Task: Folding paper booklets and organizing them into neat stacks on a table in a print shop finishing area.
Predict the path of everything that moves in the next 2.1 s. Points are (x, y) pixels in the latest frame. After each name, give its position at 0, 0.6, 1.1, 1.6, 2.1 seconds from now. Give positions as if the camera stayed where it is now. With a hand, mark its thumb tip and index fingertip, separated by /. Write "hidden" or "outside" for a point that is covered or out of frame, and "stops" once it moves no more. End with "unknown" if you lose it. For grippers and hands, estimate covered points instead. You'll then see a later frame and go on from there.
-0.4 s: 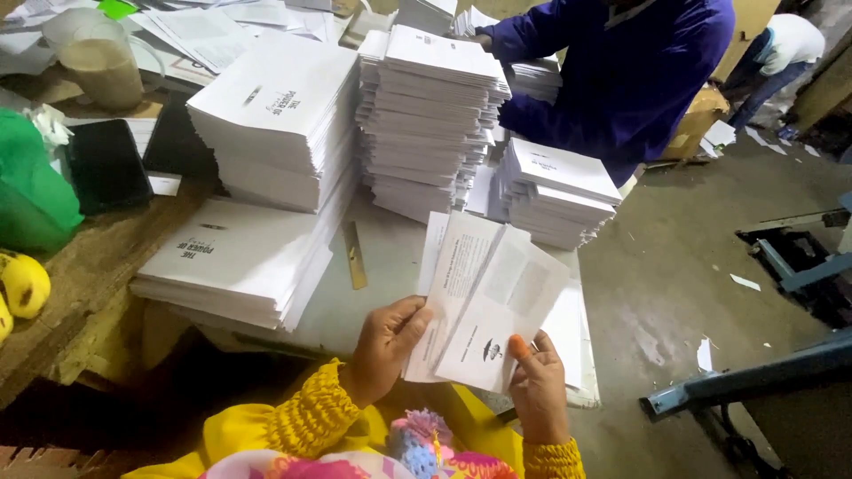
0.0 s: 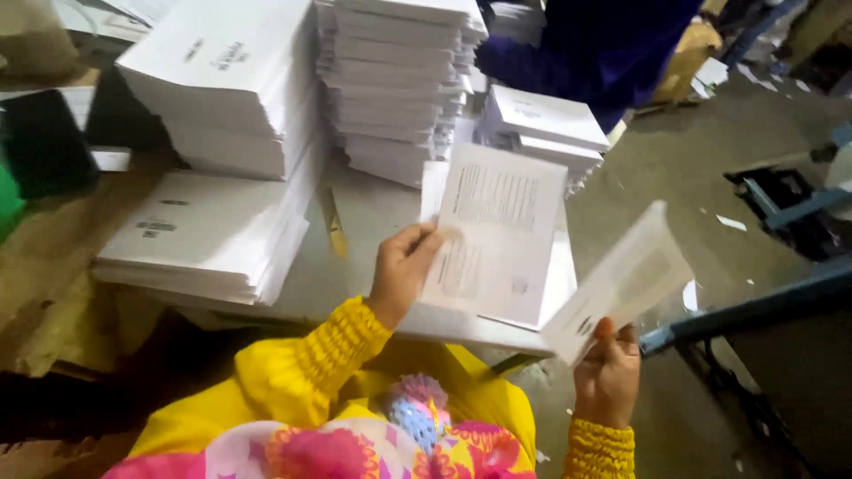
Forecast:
folded booklet with black illustration: (619, 283) (599, 311) (440, 267) (418, 264) (423, 258)
folded booklet with printed text: (494, 233) (436, 228) (385, 260) (403, 187) hidden
left hand: (446, 238)/(454, 239) (415, 255)/(427, 231) (381, 254)/(400, 260) (392, 269)/(388, 273) (373, 261)/(365, 263)
right hand: (605, 322)/(616, 314) (608, 340)/(620, 332) (465, 284)/(477, 270) (438, 281)/(449, 270) (456, 274)/(463, 266)

